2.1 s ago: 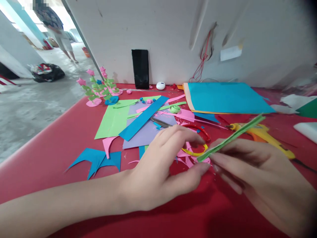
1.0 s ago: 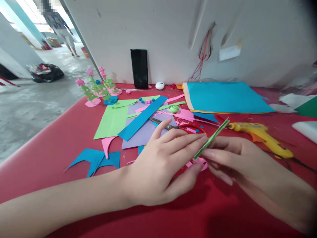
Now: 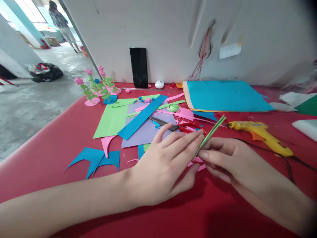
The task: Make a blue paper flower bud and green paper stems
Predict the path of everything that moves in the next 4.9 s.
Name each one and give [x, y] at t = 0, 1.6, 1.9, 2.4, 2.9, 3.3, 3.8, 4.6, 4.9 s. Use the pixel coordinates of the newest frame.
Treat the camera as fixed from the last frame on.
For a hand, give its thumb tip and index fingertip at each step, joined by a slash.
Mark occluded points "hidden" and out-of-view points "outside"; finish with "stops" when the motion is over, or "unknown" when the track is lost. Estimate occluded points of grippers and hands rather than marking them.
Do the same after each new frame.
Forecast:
folded green paper strip: [210, 136] [220, 132] [220, 129] [220, 126] [215, 138] [213, 138] [217, 155] [201, 150] [203, 156]
left hand: [194, 162]/[205, 140] [193, 159]/[190, 166] [189, 157]/[188, 164] [195, 154]/[200, 143] [194, 154]/[206, 151] [195, 146]/[200, 149] [203, 158]/[203, 160] [197, 156]/[201, 157] [197, 160]/[203, 157]

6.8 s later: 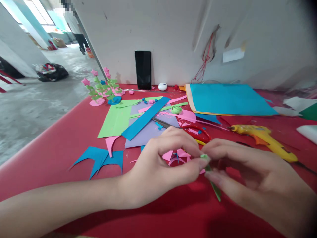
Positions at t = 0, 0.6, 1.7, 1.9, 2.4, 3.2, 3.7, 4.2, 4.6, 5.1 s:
folded green paper strip: [211, 177] [226, 167] [207, 159] [207, 162] [215, 161] [214, 162] [210, 166] [211, 160] [212, 164] [220, 164]
left hand: [206, 163]/[203, 168] [202, 165]/[202, 169] [203, 162]/[204, 163] [203, 164]/[203, 165] [203, 163]/[202, 168] [200, 163]/[202, 164] [202, 167]/[205, 171] [203, 165]/[211, 172] [194, 166]/[205, 168] [197, 169]/[203, 171]
right hand: [207, 164]/[202, 168] [214, 165]/[214, 164] unknown

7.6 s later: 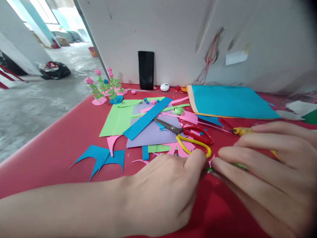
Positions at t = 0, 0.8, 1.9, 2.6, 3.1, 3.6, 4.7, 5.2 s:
folded green paper strip: [211, 171] hidden [209, 165] [216, 165] [212, 161] [208, 154] [208, 160] [214, 164]
left hand: [190, 180]/[200, 177] [201, 186]/[217, 191] [202, 174]/[206, 171] [201, 170]/[204, 172] [200, 169]/[209, 165] [201, 160]/[207, 163] [188, 168]/[194, 173] [195, 170]/[196, 179]
right hand: [224, 184]/[215, 186] [227, 164]/[223, 164] [226, 170]/[217, 165] [234, 175]/[223, 172] [232, 168]/[209, 166] [222, 161]/[225, 147] unknown

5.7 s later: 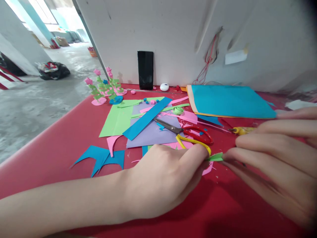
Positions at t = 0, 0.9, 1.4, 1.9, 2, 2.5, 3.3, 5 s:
folded green paper strip: [210, 159] [210, 164] [205, 167] [205, 163] [206, 165] [192, 190] [211, 179] [208, 157]
left hand: [200, 167]/[199, 166] [205, 167]/[212, 172] [206, 171]/[213, 177] [208, 165]/[213, 171] [208, 165]/[216, 171] [218, 174]/[215, 190] [216, 179]/[214, 193] [203, 160]/[203, 176]
right hand: [233, 159]/[230, 154] [212, 163]/[218, 162] [219, 168]/[230, 173] [230, 167]/[222, 159] unknown

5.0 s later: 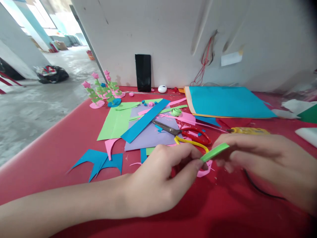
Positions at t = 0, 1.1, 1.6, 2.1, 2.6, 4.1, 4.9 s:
folded green paper strip: [203, 159] [216, 157] [216, 148] [216, 158] [212, 165] [213, 160] [208, 154]
left hand: [198, 162]/[199, 179] [205, 167]/[204, 181] [203, 162]/[204, 174] [208, 174]/[207, 182] [212, 165]/[216, 161] [211, 166]/[211, 166] [201, 158]/[210, 154]

